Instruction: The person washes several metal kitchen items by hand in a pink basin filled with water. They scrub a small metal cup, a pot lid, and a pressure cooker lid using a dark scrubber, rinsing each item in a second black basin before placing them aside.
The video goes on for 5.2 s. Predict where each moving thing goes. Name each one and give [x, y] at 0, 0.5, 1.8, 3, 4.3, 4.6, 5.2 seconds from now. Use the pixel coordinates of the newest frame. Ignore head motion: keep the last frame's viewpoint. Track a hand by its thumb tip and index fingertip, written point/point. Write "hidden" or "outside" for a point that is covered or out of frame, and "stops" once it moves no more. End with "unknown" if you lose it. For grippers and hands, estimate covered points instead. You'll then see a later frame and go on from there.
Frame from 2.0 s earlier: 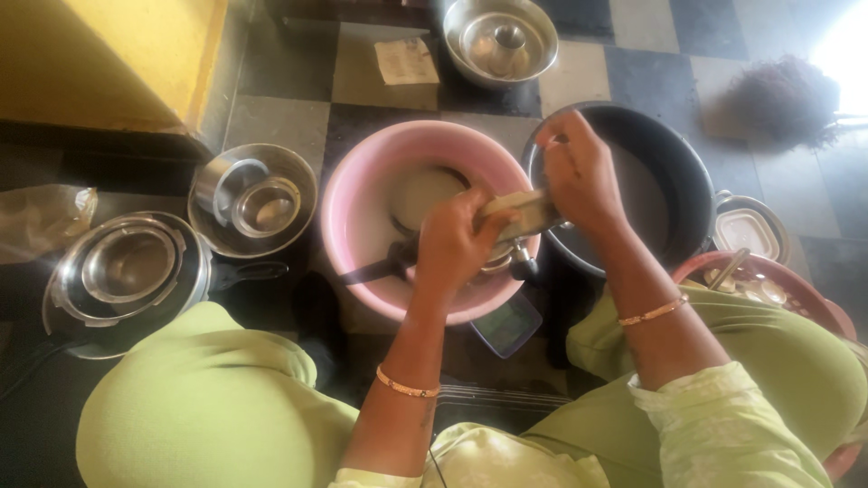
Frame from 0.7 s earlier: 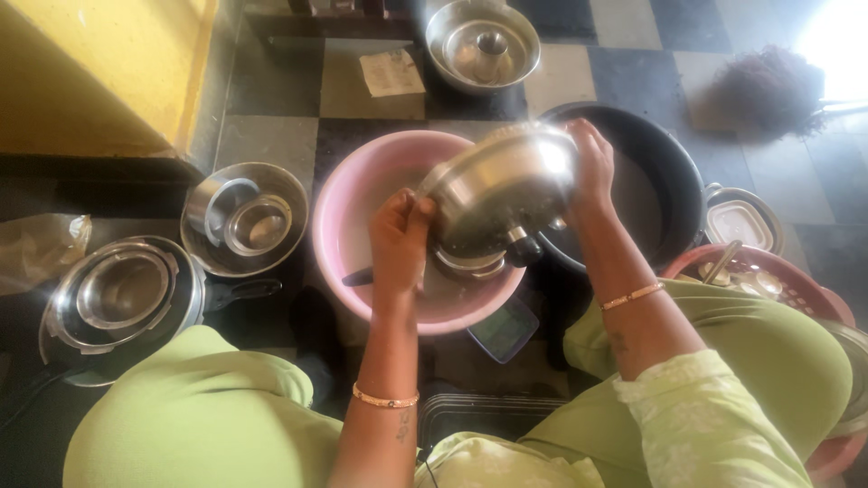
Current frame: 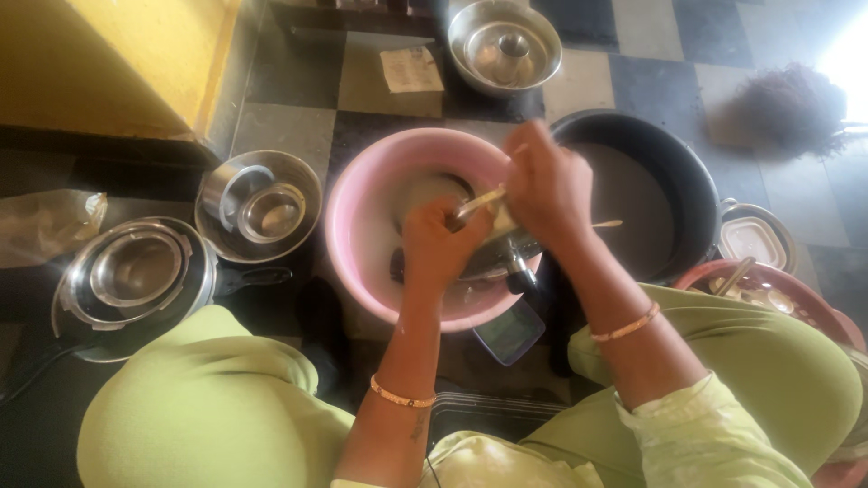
steel pressure cooker lid with black handle: [494, 233] [496, 222] [473, 242] [447, 185] [403, 158] [429, 179] [422, 201]
small dark scrubber: hidden hidden hidden [435, 233] [488, 243] [518, 175] [473, 187]
left hand: [489, 212]/[474, 229] [469, 206]/[443, 235] [458, 211]/[436, 238] [378, 180]/[405, 199] [314, 192]/[345, 171] [337, 195]/[365, 176] [347, 203]/[362, 196]
right hand: [515, 148]/[510, 147] [537, 133]/[525, 137] [507, 163]/[495, 167] [407, 219]/[405, 196] [480, 227]/[474, 215] [509, 167]/[507, 149] [490, 182]/[487, 167]

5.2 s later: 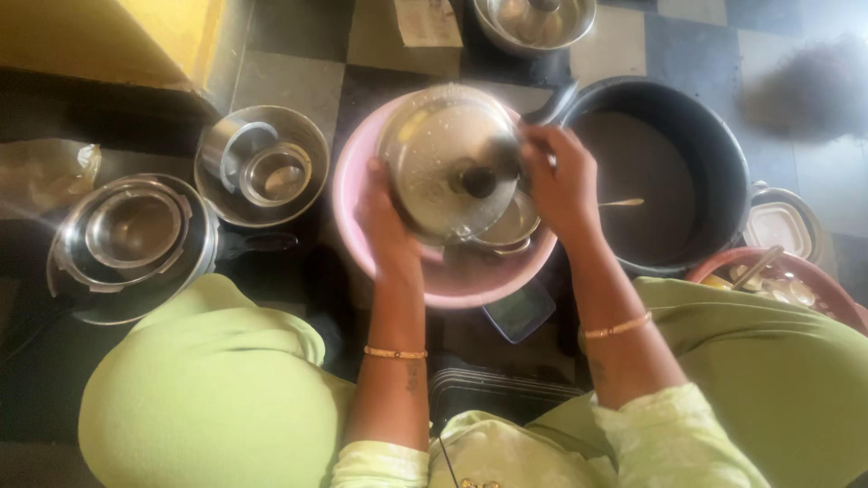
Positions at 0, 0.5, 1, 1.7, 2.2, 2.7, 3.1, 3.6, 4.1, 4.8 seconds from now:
steel pressure cooker lid with black handle: [449, 164] [422, 197] [417, 214] [417, 217] [427, 217] stops
small dark scrubber: [507, 152] [542, 305] hidden hidden hidden hidden hidden hidden hidden hidden
left hand: [369, 163]/[384, 155] [361, 211]/[371, 205] [358, 230]/[372, 223] [364, 212]/[361, 212] [403, 185]/[431, 169] [455, 200]/[447, 179] [454, 204]/[449, 192] [466, 169]/[481, 164] [470, 164]/[487, 158] [379, 212]/[390, 208]
right hand: [527, 148]/[526, 130] [534, 291]/[535, 292] [552, 243]/[549, 253] [594, 188]/[590, 187] [420, 194]/[407, 193] [418, 211]/[416, 205] [418, 250]/[414, 229] [447, 180]/[446, 198] [490, 174]/[471, 182] [551, 177]/[542, 176]

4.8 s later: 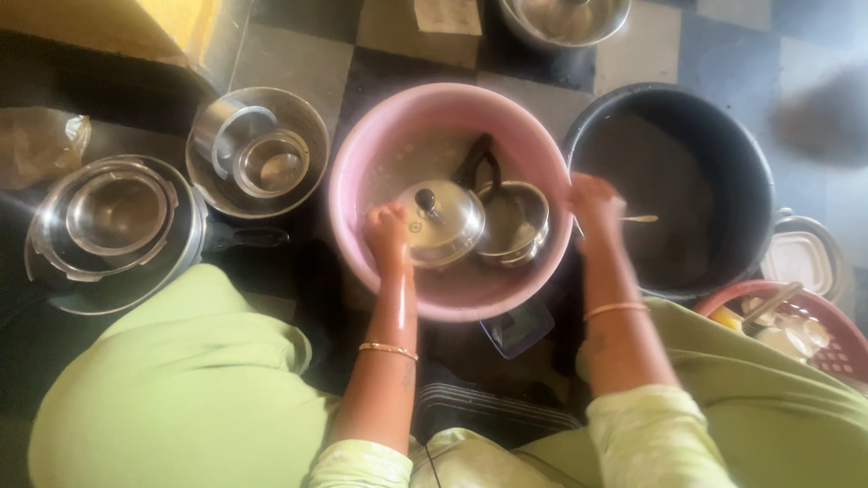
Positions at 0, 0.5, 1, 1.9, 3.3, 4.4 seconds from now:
steel pressure cooker lid with black handle: [438, 222] [433, 221] [432, 222] [424, 226] [422, 228] [462, 255]
left hand: [387, 210]/[400, 207] [406, 213]/[414, 212] [389, 220]/[392, 218] [465, 238]/[456, 207] [380, 237]/[383, 239] [438, 188]/[440, 202]
right hand: [573, 187]/[564, 184] [620, 194]/[621, 195] [627, 191]/[610, 187] [587, 172]/[569, 173] [459, 210]/[458, 209] [470, 210]/[474, 197]

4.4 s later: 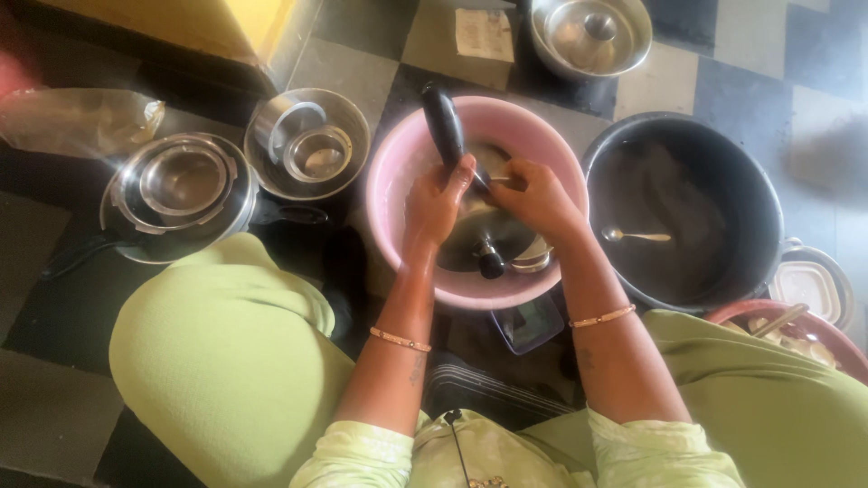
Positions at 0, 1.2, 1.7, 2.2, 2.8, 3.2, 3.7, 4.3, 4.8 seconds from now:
steel pressure cooker lid with black handle: [483, 228] [487, 215] [477, 204] [483, 208] [492, 199] [504, 204] [539, 172] [551, 178] [564, 150]
left hand: [469, 162]/[467, 181] [439, 146]/[457, 164] [410, 149]/[433, 170] [406, 157]/[427, 177] [390, 171]/[410, 190] [401, 183]/[426, 193] [454, 194]/[495, 175] [472, 190]/[494, 181] [500, 172]/[491, 172]
right hand: [493, 189]/[497, 181] [477, 211]/[469, 181] [640, 193]/[618, 196] [625, 197]/[618, 203] [641, 225]/[628, 222] [625, 171]/[614, 182] [579, 123]/[600, 106] [581, 128]/[574, 151] [609, 123]/[588, 130]

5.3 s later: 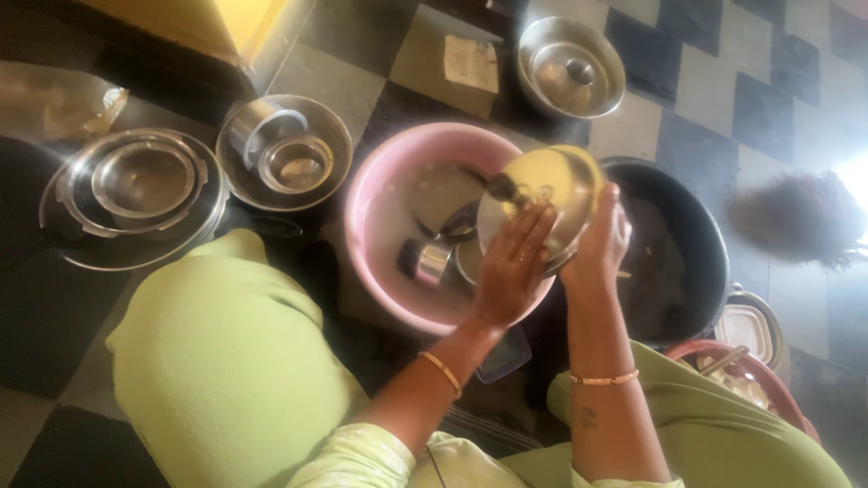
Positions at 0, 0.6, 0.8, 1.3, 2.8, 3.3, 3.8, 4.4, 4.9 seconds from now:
steel pressure cooker lid with black handle: [540, 207] [494, 224] [530, 212] [542, 211] [513, 240] [521, 218] [486, 203] [466, 221] [466, 230]
left hand: [548, 243]/[556, 205] [471, 154]/[470, 141] [523, 180]/[518, 149] [498, 256]/[476, 212] [480, 170]/[482, 157] [427, 176]/[444, 186] [406, 177]/[412, 170] [400, 179]/[421, 183] [403, 176]/[424, 191]
right hand: [616, 183]/[591, 181] [525, 222]/[509, 229] [552, 214]/[535, 210] [623, 209]/[600, 192] [567, 208]/[542, 220] [642, 211]/[597, 226] [530, 231]/[533, 207] [566, 214]/[538, 213] [590, 233]/[578, 237]

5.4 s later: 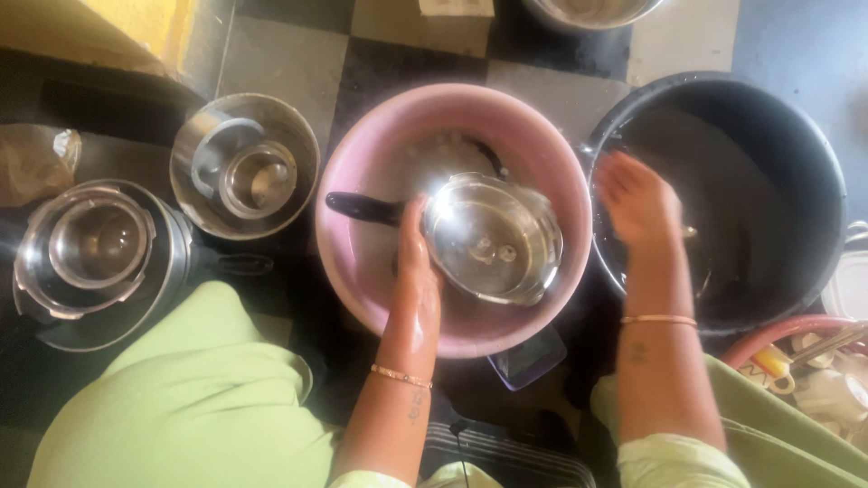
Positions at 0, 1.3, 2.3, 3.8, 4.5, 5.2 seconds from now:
steel pressure cooker lid with black handle: [491, 240] [477, 214] [503, 278] [491, 224] [509, 209] [502, 227]
left hand: [418, 195]/[437, 195] [456, 201]/[441, 186] [481, 227]/[456, 187] [502, 198]/[481, 181] [498, 220]/[505, 189] [486, 201]/[466, 192]
right hand: [636, 162]/[616, 152] [672, 249]/[657, 242] [441, 205]/[440, 196] [613, 240]/[620, 245] [569, 320]/[588, 303] [554, 309]/[585, 298]

